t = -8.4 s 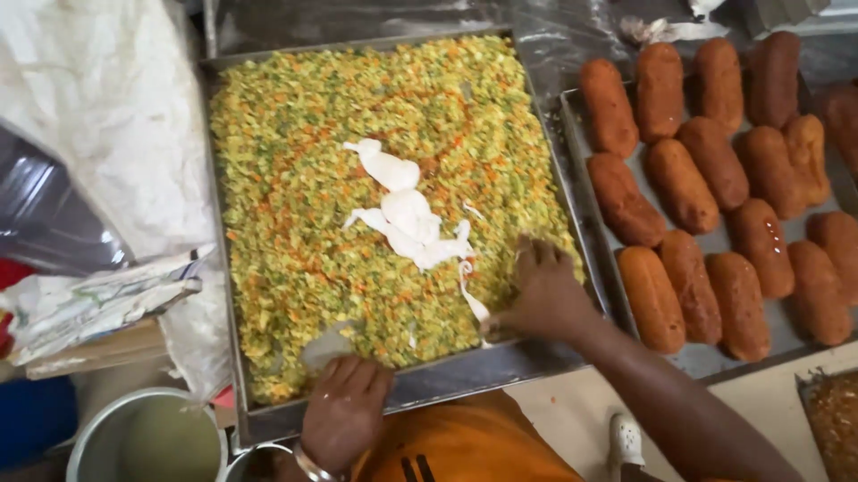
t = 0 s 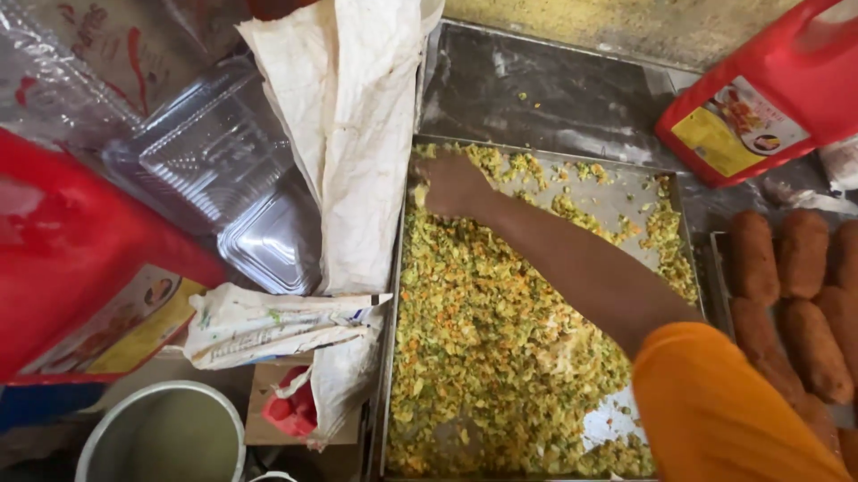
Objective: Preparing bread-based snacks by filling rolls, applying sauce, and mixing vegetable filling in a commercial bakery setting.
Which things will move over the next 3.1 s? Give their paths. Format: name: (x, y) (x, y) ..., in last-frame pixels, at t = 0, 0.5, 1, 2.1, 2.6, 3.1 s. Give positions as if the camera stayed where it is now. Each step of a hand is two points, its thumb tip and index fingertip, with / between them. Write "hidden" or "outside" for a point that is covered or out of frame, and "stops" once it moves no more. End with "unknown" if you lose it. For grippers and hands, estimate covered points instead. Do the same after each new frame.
chopped vegetable filling: (516, 328) (514, 348) (518, 350) (530, 336) (496, 317) (494, 310)
right hand: (418, 203)/(422, 189) (422, 272)/(411, 239) (442, 316)/(419, 286) (427, 449)/(404, 422) (542, 356)/(526, 327) (534, 405)/(550, 347)

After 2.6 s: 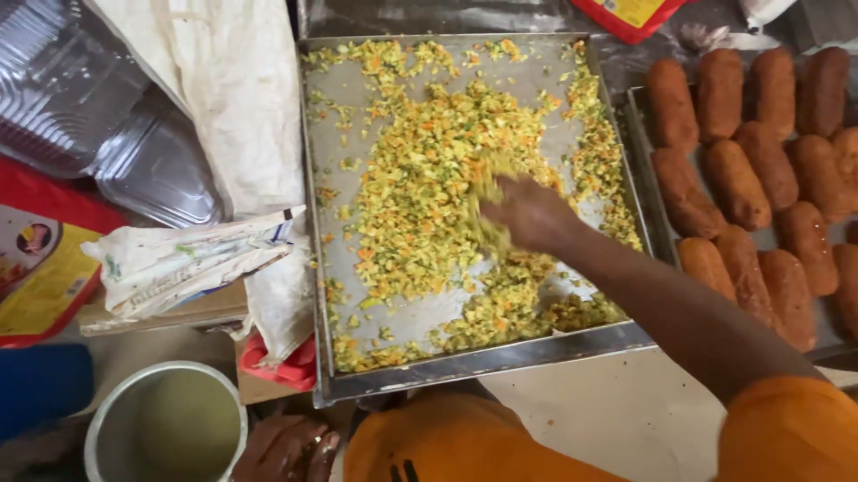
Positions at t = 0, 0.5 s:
right hand: (502, 226)/(481, 201) (502, 274)/(509, 217)

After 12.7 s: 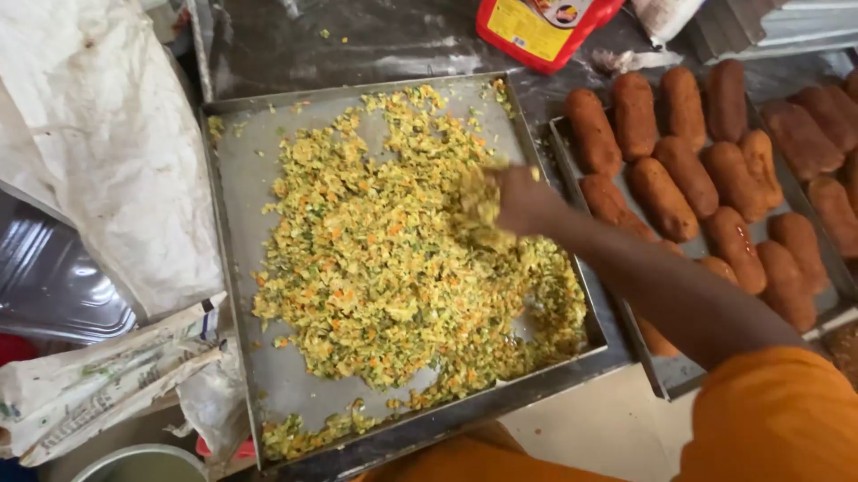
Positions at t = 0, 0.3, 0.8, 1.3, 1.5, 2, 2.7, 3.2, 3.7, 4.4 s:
chopped vegetable filling: (395, 254) (384, 250) (380, 247) (375, 263) (386, 259) (377, 263) (372, 248) (372, 232) (370, 220) (366, 241)
right hand: (486, 224)/(490, 183) (487, 274)/(510, 232) (551, 291)/(545, 260) (507, 306)/(504, 265) (560, 320)/(563, 293) (457, 331)/(467, 291) (426, 396)/(439, 335) (333, 431)/(308, 425) (411, 380)/(387, 374) (450, 290)/(471, 236)

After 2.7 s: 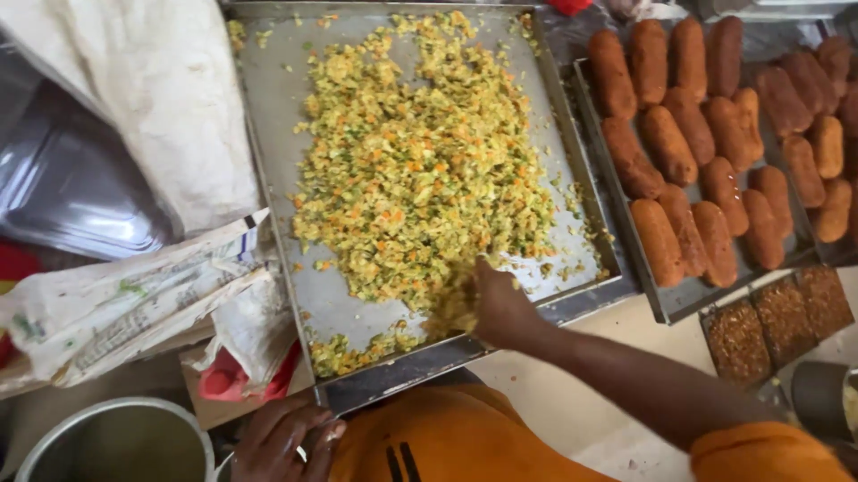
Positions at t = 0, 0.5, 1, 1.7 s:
chopped vegetable filling: (418, 171) (431, 150) (430, 136) (403, 168)
left hand: (332, 419)/(319, 415) (334, 414)/(323, 426) (352, 411)/(340, 401) (330, 416)/(315, 420)
right hand: (467, 315)/(478, 262) (386, 340)/(359, 335) (462, 296)/(437, 291) (483, 223)/(507, 171)

